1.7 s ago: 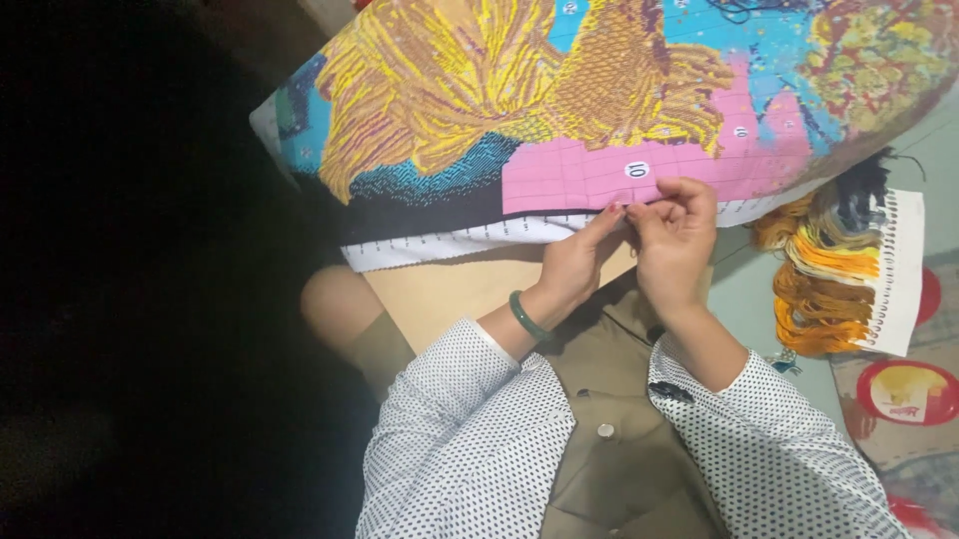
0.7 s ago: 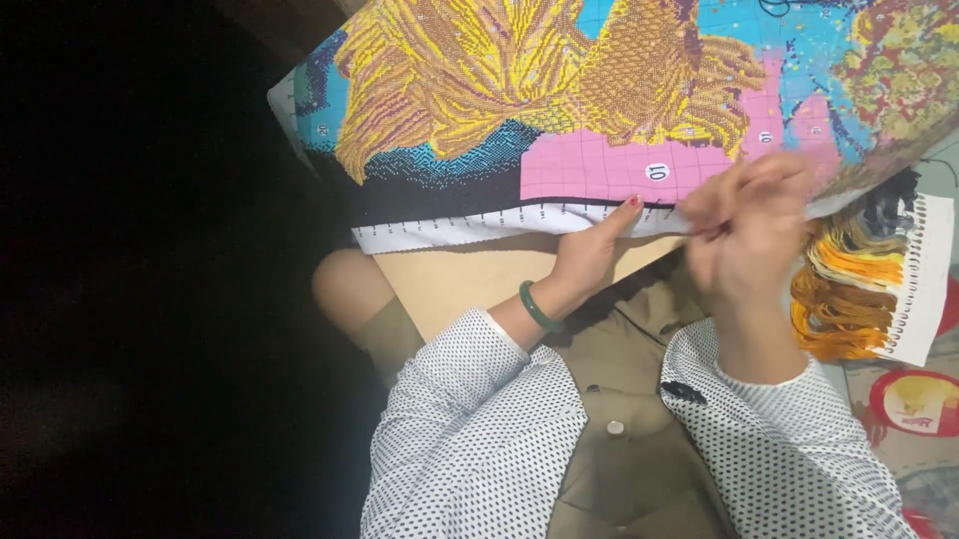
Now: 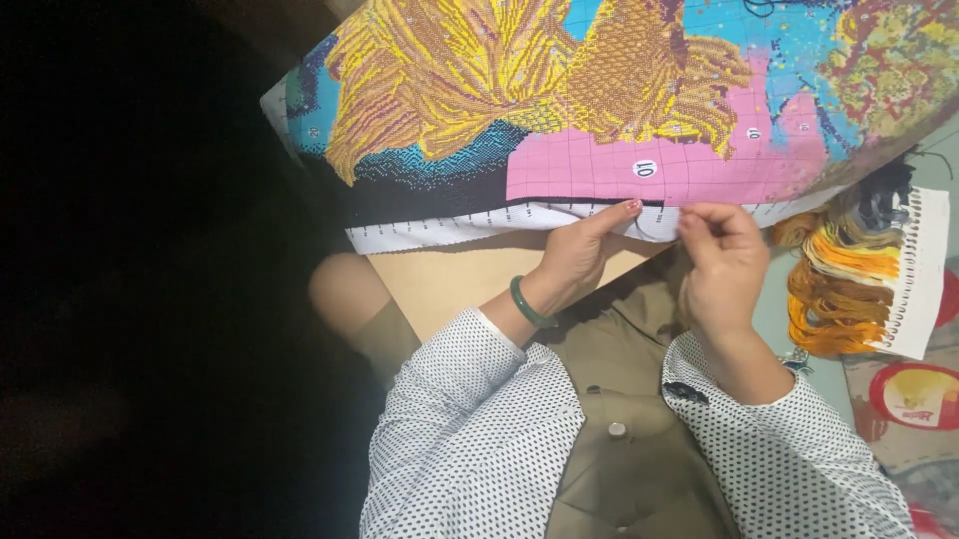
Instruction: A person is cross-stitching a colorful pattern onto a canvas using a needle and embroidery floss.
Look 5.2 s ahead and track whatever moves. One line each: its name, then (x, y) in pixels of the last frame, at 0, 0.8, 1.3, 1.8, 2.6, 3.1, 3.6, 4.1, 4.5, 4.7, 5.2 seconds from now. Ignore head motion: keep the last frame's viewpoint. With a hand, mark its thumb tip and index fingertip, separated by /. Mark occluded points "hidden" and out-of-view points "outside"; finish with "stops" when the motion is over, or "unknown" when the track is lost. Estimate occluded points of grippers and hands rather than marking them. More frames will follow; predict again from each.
colorful goldfish cross-stitch canvas: (608, 103) (614, 107) (619, 107) (615, 109) (626, 115) (623, 117) (619, 114) stops
needle with black embroidery floss: (680, 211) (644, 215) (649, 216) (645, 216) (686, 189) (745, 176) (612, 270) (670, 216) (653, 216) stops
left hand: (635, 210)/(631, 201) (638, 212)/(628, 191) (647, 222)/(638, 195) (639, 212)/(642, 207) (631, 230)/(628, 216) (633, 213)/(640, 205) (648, 214)/(651, 221) (641, 212)/(644, 211) (642, 210)/(644, 210) (638, 209)/(641, 208) (633, 211)/(635, 205)
right hand: (684, 216)/(687, 211) (647, 221)/(650, 214) (651, 220)/(652, 215) (647, 217)/(647, 218) (693, 173)/(685, 192) (779, 159)/(767, 174) (621, 265)/(615, 258) (671, 224)/(673, 209) (652, 221)/(657, 213) stops

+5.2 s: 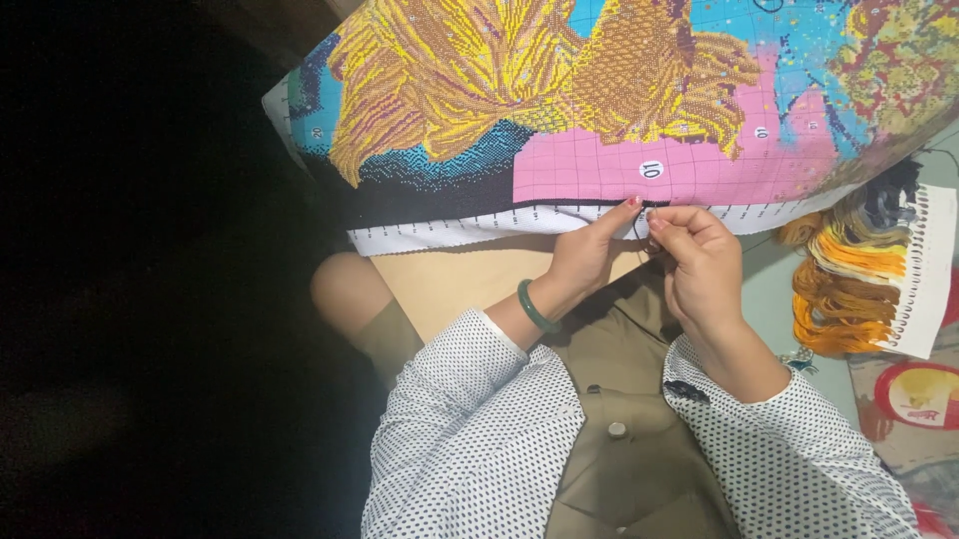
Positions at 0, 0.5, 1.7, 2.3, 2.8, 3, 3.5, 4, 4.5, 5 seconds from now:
needle with black embroidery floss: (649, 213) (652, 212) (649, 212) (666, 182) (726, 179) (609, 274) (684, 219) (601, 277) (648, 220) (647, 220)
left hand: (631, 205)/(634, 199) (627, 216)/(625, 197) (642, 213)/(637, 209) (624, 240)/(637, 203) (612, 248)/(637, 209) (630, 207)/(644, 220) (632, 211)/(638, 204) (638, 220)/(646, 216) (632, 216)/(639, 211) (633, 217)/(636, 221)
right hand: (651, 219)/(655, 212) (654, 217)/(659, 211) (652, 209)/(669, 206) (693, 171)/(689, 181) (742, 167)/(744, 186) (614, 265)/(613, 272) (692, 221)/(688, 219) (607, 273)/(603, 272) (651, 223)/(654, 217) (647, 223)/(651, 218)

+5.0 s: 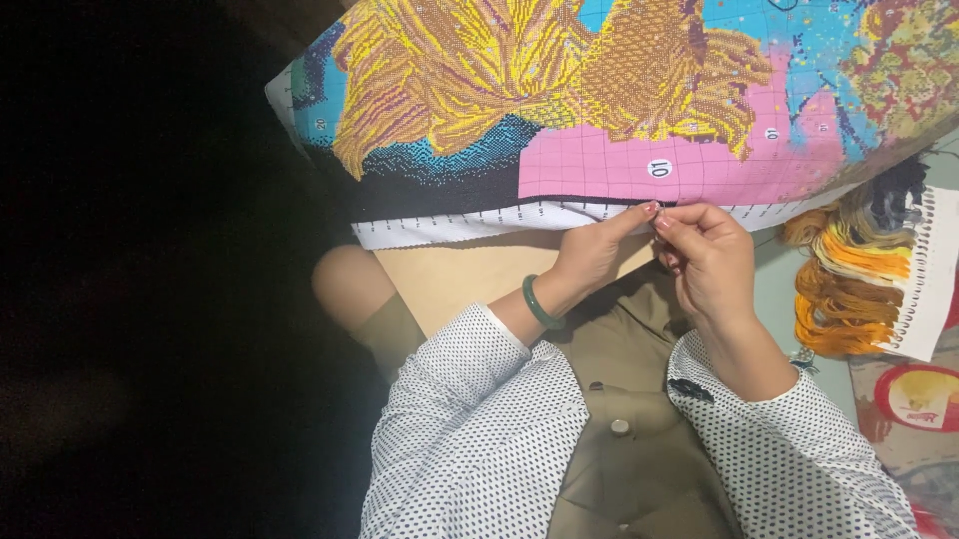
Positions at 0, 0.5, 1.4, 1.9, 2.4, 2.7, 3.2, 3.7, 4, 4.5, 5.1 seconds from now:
needle with black embroidery floss: (658, 213) (657, 211) (656, 201) (676, 178) (700, 210) (691, 210) (678, 212) (606, 269) (660, 218) stops
left hand: (644, 209)/(647, 213) (649, 208)/(653, 208) (641, 209)/(637, 194) (636, 210)/(636, 193) (641, 207)/(642, 198) (649, 209)/(650, 228) (647, 206)/(649, 200) (647, 214)/(654, 217) (651, 204)/(657, 210) (643, 206)/(646, 206) (644, 208)/(651, 202)
right hand: (658, 215)/(662, 211) (659, 213)/(662, 211) (661, 199)/(679, 181) (737, 155)/(730, 167) (718, 195)/(726, 190) (592, 275)/(606, 248) (684, 220)/(683, 211) (613, 266)/(604, 262) (659, 230)/(661, 219) (660, 217)/(662, 212) (662, 213)/(663, 211)

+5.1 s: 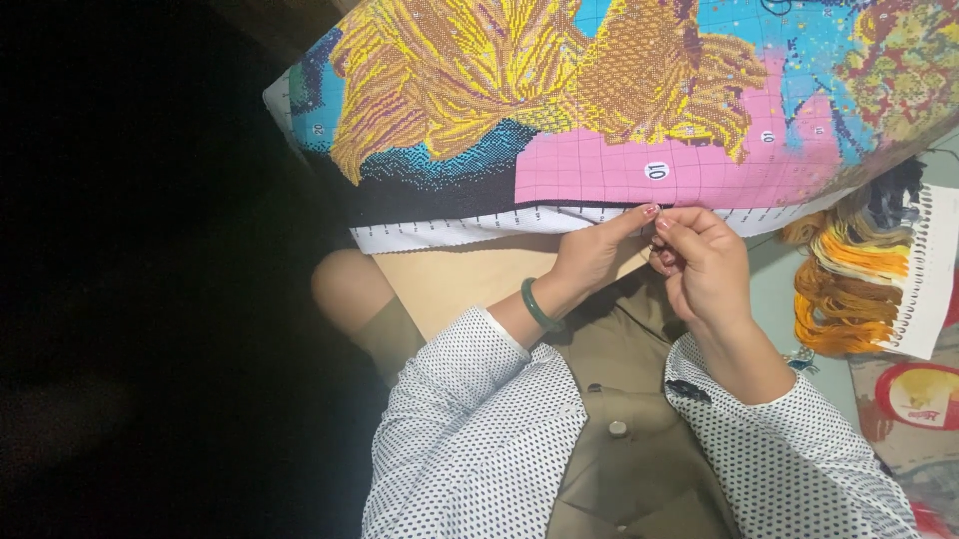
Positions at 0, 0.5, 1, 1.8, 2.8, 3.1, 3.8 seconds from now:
needle with black embroidery floss: (656, 216) (649, 217) (655, 212) (688, 176) (709, 189) (667, 234) (658, 217)
right hand: (659, 218)/(660, 215) (651, 220)/(653, 221) (662, 209)/(682, 208) (695, 181)/(695, 169) (715, 183)/(711, 186) (675, 229)/(676, 228) (659, 224)/(660, 216)

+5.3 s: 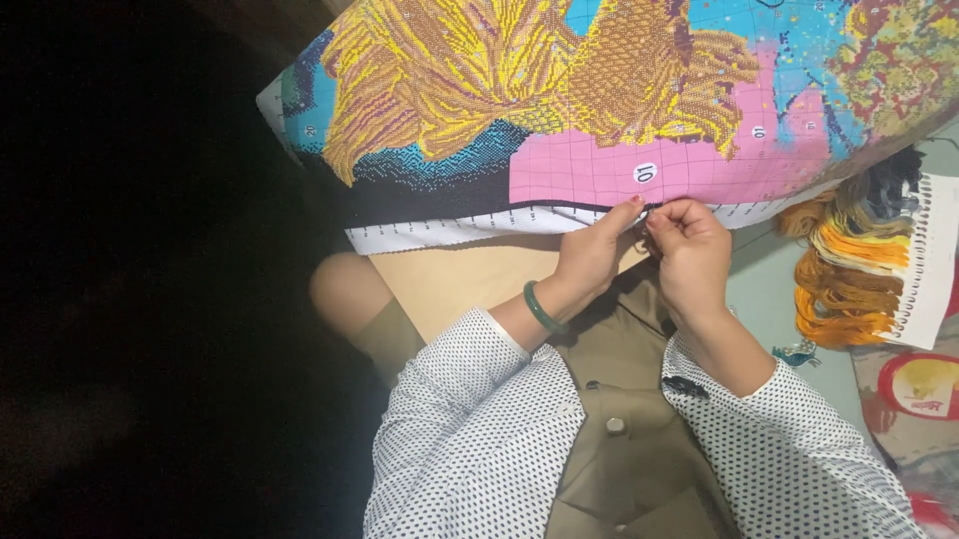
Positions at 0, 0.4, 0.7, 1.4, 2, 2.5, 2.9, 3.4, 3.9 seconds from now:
needle with black embroidery floss: (647, 213) (653, 209) (650, 203) (708, 188) (629, 242) (669, 215) (657, 215) stops
left hand: (631, 204)/(629, 204) (635, 225)/(631, 216) (632, 228)/(638, 201) (622, 239)/(641, 201) (637, 204)/(643, 218) (648, 203)/(639, 215) (651, 202)/(634, 217) (655, 202)/(639, 214) (652, 209)/(641, 206)
right hand: (652, 212)/(652, 214) (658, 205)/(675, 185) (661, 198)/(665, 203) (726, 173)/(718, 192) (639, 244)/(632, 238) (674, 221)/(675, 211) (657, 220)/(661, 217) stops

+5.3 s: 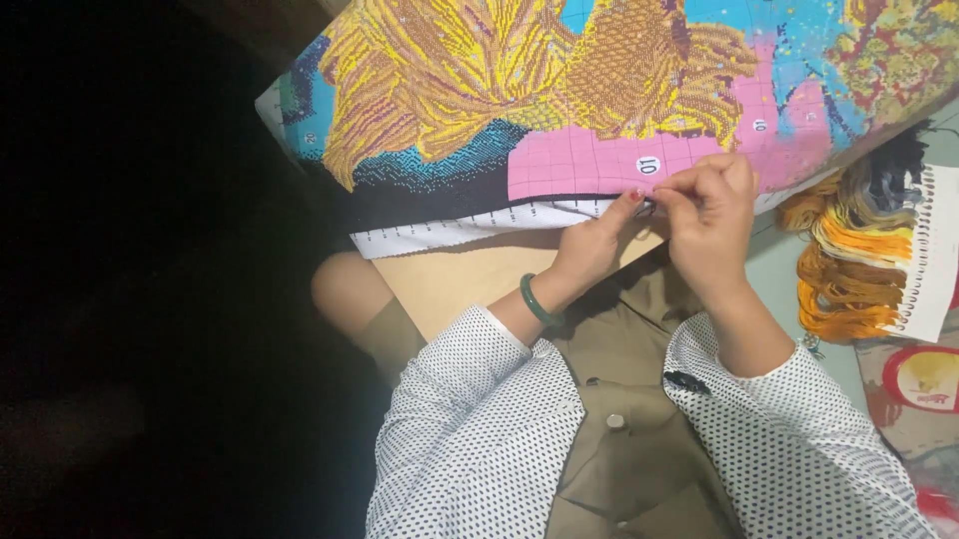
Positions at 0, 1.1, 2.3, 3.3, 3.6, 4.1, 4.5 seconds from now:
needle with black embroidery floss: (652, 193) (629, 234) (654, 215) (647, 210) (652, 202) (648, 197) (691, 191)
left hand: (643, 186)/(633, 225) (640, 197)/(645, 206) (653, 199)/(641, 205) (635, 201)/(639, 206) (626, 206)/(629, 205) (625, 237)/(641, 197) (627, 239)/(642, 200)
right hand: (659, 186)/(665, 185) (633, 235)/(629, 232) (653, 221)/(658, 214) (648, 209)/(656, 209) (658, 200)/(667, 176) (692, 188)/(695, 201) (705, 177)/(706, 192)

